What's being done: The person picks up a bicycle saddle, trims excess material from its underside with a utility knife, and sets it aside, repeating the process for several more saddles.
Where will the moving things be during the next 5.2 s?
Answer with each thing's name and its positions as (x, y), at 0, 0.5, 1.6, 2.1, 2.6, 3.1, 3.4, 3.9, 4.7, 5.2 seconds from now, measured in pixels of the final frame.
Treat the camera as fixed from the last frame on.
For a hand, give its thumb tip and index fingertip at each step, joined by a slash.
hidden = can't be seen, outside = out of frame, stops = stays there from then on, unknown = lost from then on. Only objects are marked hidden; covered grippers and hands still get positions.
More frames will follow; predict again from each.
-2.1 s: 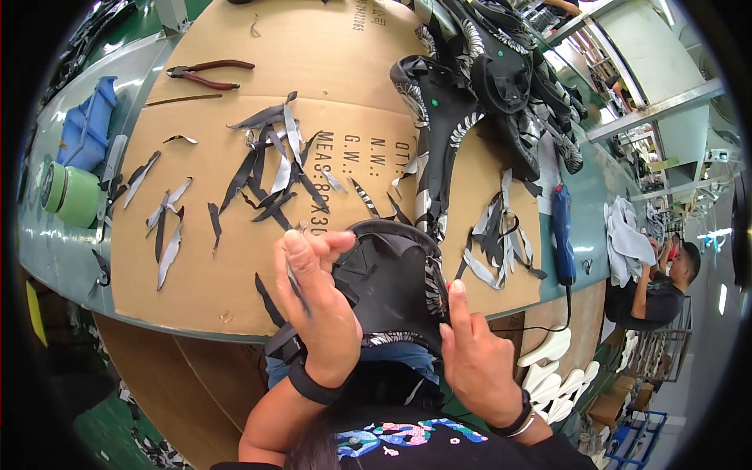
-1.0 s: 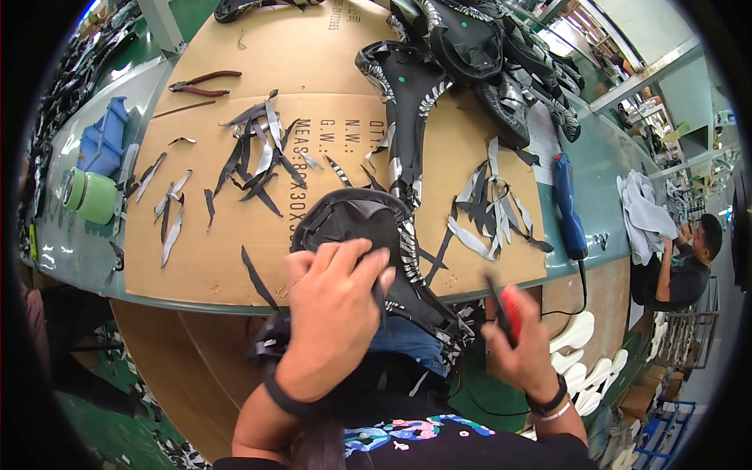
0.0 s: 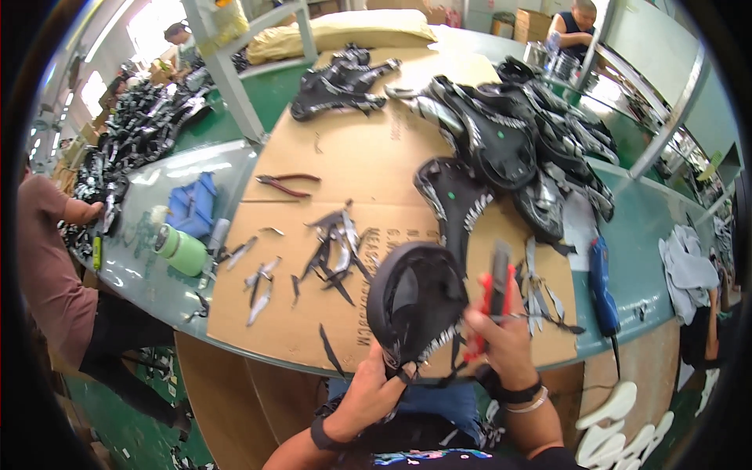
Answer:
red utility knife: (493, 300) (534, 305) (486, 330) (480, 304) (462, 359) (447, 380) (479, 374) (464, 346) (456, 348) (471, 376)
black patterned bicycle saddle: (415, 308) (327, 117) (302, 107) (302, 107) hidden hidden hidden hidden hidden hidden
black patterned bicycle saddle: (454, 206) (454, 206) (454, 206) (391, 323) (370, 347) (369, 352) (372, 352) (379, 349) (388, 358) (404, 356)
left hand: (412, 363)/(405, 340) (333, 107)/(345, 116) (307, 341)/(294, 327) (375, 310)/(374, 283) (406, 377)/(404, 330) (404, 376)/(404, 330) (408, 376)/(406, 333) (414, 357)/(405, 316) (422, 379)/(425, 368) (439, 356)/(437, 351)
right hand: (477, 311)/(488, 283) (517, 329)/(529, 301) (464, 348)/(469, 328) (473, 324)/(468, 306) (461, 377)/(442, 347) (448, 402)/(442, 368) (453, 394)/(471, 355) (440, 370)/(445, 343) (472, 366)/(439, 344) (472, 396)/(476, 357)

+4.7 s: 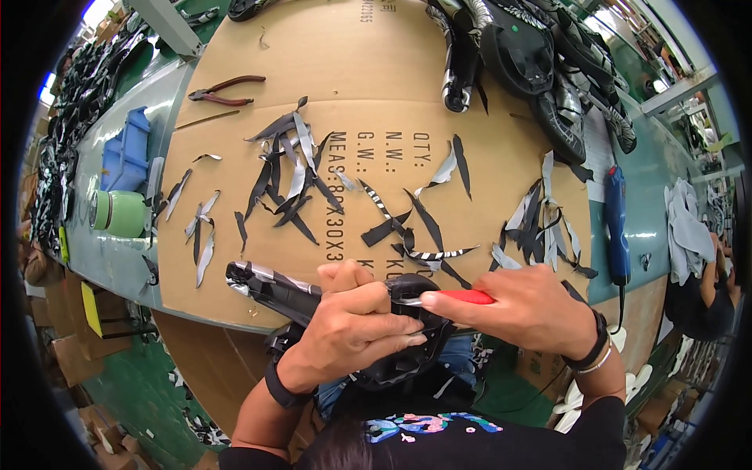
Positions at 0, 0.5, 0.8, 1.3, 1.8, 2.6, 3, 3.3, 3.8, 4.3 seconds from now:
red utility knife: (452, 298) (471, 328) (468, 320) (464, 345) (458, 338) (433, 320) (436, 370) (440, 297) (602, 359) (506, 270)
black patterned bicycle saddle: (362, 322) (381, 325) (386, 322) (389, 328) (389, 328) (348, 321) (374, 356) (374, 375) (280, 286) (348, 275)
left hand: (409, 340)/(413, 328) (431, 313)/(429, 307) (451, 289)/(444, 290) (353, 249)/(364, 251) (382, 230)/(355, 197) (342, 297)/(338, 270) (363, 359)/(335, 350) (376, 370)/(352, 362) (266, 264)/(255, 248) (323, 299)/(329, 277)
right hand: (471, 318)/(431, 298) (471, 352)/(477, 306) (471, 346)/(472, 295) (458, 368)/(474, 323) (454, 363)/(474, 316) (432, 347)/(440, 295) (430, 395)/(444, 349) (427, 327)/(467, 273) (575, 379)/(594, 333) (496, 294)/(513, 255)

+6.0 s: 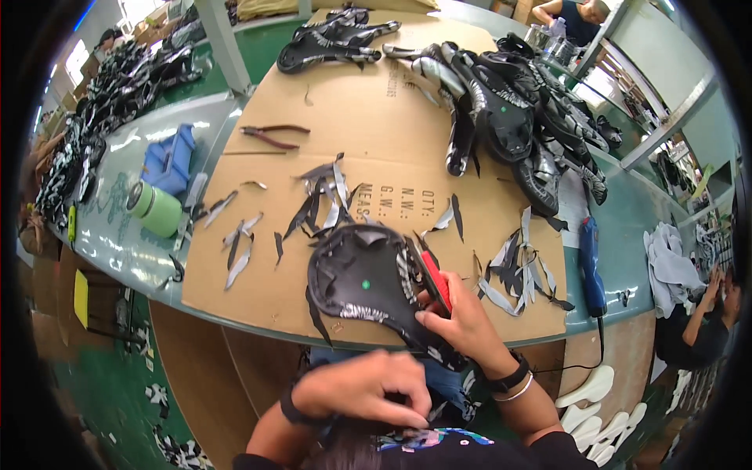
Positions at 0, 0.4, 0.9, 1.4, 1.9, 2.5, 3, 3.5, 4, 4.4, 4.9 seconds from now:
red utility knife: (432, 280) (531, 262) (497, 299) (476, 295) (454, 311) (452, 343) (435, 293) (475, 315) (453, 358) (451, 339) (420, 307)
black patterned bicycle saddle: (374, 288) (383, 122) (285, 2) hidden hidden hidden hidden hidden hidden hidden hidden
black patterned bicycle saddle: (498, 110) (498, 110) (491, 103) (402, 239) (373, 307) (366, 304) (360, 327) (372, 328) (383, 316) (357, 328) (338, 310)
left hand: (420, 418)/(416, 414) (366, 170)/(374, 175) (463, 88)/(434, 83) (375, 257)/(346, 215) (408, 335)/(394, 264) (416, 332)/(404, 280) (413, 337)/(395, 292) (415, 313)/(420, 305) (397, 296)/(389, 282) (361, 325)/(359, 288) (337, 300)/(337, 282)
right hand: (418, 316)/(431, 279) (492, 269)/(508, 254) (476, 307)/(481, 295) (464, 307)/(471, 285) (469, 335)/(459, 302) (458, 372)/(455, 334) (439, 316)/(448, 280) (463, 333)/(475, 291) (446, 382)/(459, 340) (446, 361)/(453, 318) (430, 338)/(425, 296)

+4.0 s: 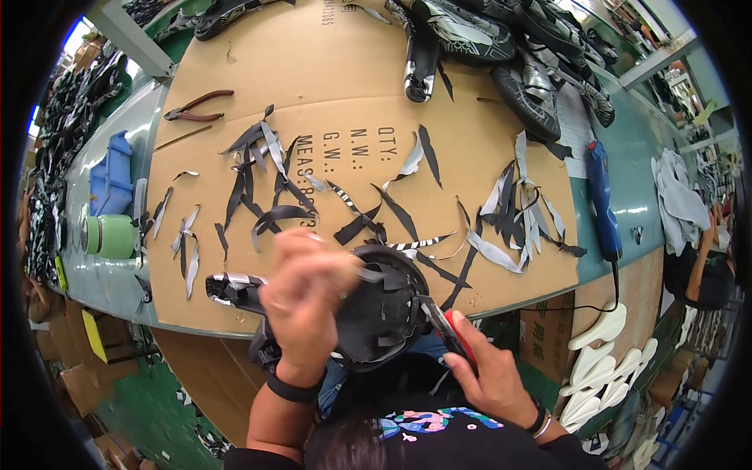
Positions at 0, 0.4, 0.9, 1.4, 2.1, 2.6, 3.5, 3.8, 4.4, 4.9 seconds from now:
red utility knife: (451, 333) (445, 315) (406, 275) (418, 337) (439, 286) (379, 231) (430, 242) (497, 232) (486, 264) (502, 237)
black patterned bicycle saddle: (353, 305) (333, 312) (308, 294) (326, 318) (333, 327) (336, 310) (344, 257) (292, 128) outside outside
black patterned bicycle saddle: (464, 29) (464, 29) (464, 29) (464, 29) (464, 29) (464, 29) (464, 29) (464, 29) (446, 11) (387, 235)
left hand: (366, 277)/(354, 261) (336, 310)/(329, 263) (303, 285)/(304, 259) (319, 323)/(298, 300) (334, 341)/(303, 319) (335, 325)/(305, 307) (327, 277)/(318, 254) (293, 130)/(307, 134) (399, 12)/outside (268, 245)/(295, 199)
right hand: (446, 359)/(456, 311) (442, 338)/(444, 292) (422, 309)/(409, 262) (415, 367)/(424, 313) (412, 331)/(414, 273) (383, 265)/(385, 216) (425, 277)/(430, 232) (478, 244)/(483, 219) (469, 278)/(461, 272) (488, 248)/(490, 223)

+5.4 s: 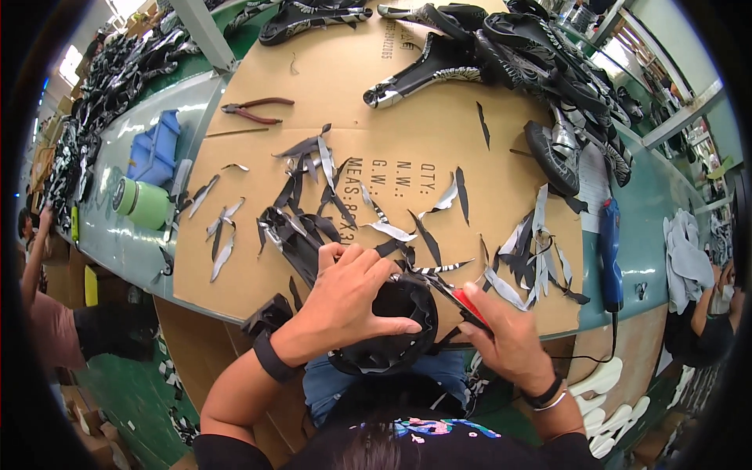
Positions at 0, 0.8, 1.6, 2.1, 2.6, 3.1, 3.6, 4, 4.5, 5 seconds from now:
red utility knife: (463, 305) (461, 354) (446, 278) (452, 305) (448, 350) (433, 308) (426, 360) (457, 374) (524, 332) (449, 271)
black patterned bicycle saddle: (358, 300) (362, 302) (360, 308) (364, 311) (368, 302) (340, 305) (346, 331) (367, 359) (305, 278) (381, 234)
left hand: (415, 329)/(392, 272) (415, 330)/(395, 275) (409, 299)/(416, 288) (398, 300)/(406, 291) (366, 276)/(364, 273) (343, 295)/(340, 259) (342, 327)/(326, 307) (357, 371)/(328, 358) (282, 270)/(274, 252) (368, 242)/(374, 228)
right hand: (460, 329)/(462, 285) (455, 370)/(472, 325) (434, 312)/(448, 268) (459, 338)/(448, 292) (441, 381)/(456, 330) (442, 335)/(433, 287) (422, 386)/(435, 337) (430, 391)/(458, 347) (475, 384)/(495, 306) (428, 299)/(448, 263)

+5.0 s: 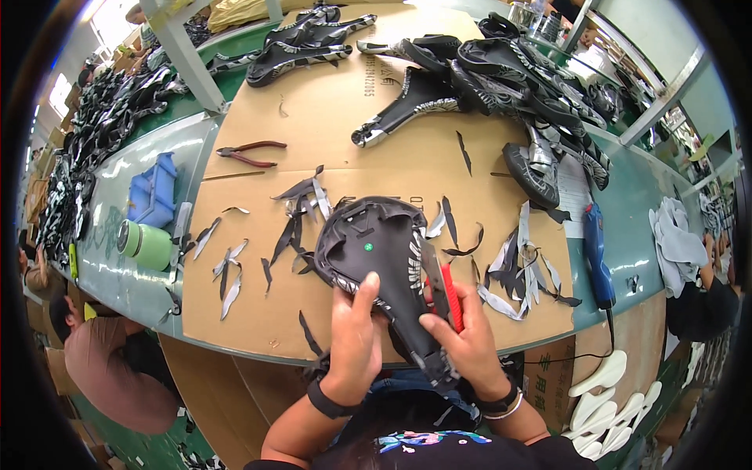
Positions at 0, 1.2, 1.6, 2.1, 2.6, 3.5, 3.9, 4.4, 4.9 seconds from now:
red utility knife: (443, 291) (455, 297) (460, 334) (472, 304) (455, 325) (514, 319) (456, 327) (447, 320) (450, 360)
black patterned bicycle saddle: (378, 264) (388, 282) (399, 281) (398, 288) (371, 253) (243, 50) (243, 50) hidden hidden
black patterned bicycle saddle: (421, 99) (421, 99) (421, 99) (421, 99) (421, 99) (388, 140) (368, 323) (358, 333) (357, 330)
left hand: (367, 273)/(371, 259) (402, 339)/(399, 300) (409, 332)/(402, 300) (430, 292)/(418, 291) (427, 330)/(409, 306) (347, 176)/(356, 136) (349, 339)/(367, 287) (408, 347)/(391, 297) (410, 345)/(390, 298)
right hand: (427, 318)/(441, 284) (465, 332)/(456, 284) (460, 369)/(464, 319) (450, 333)/(474, 283) (436, 319)/(453, 303) (491, 320)/(502, 304) (446, 338)/(453, 310) (463, 339)/(433, 317) (454, 386)/(457, 345)

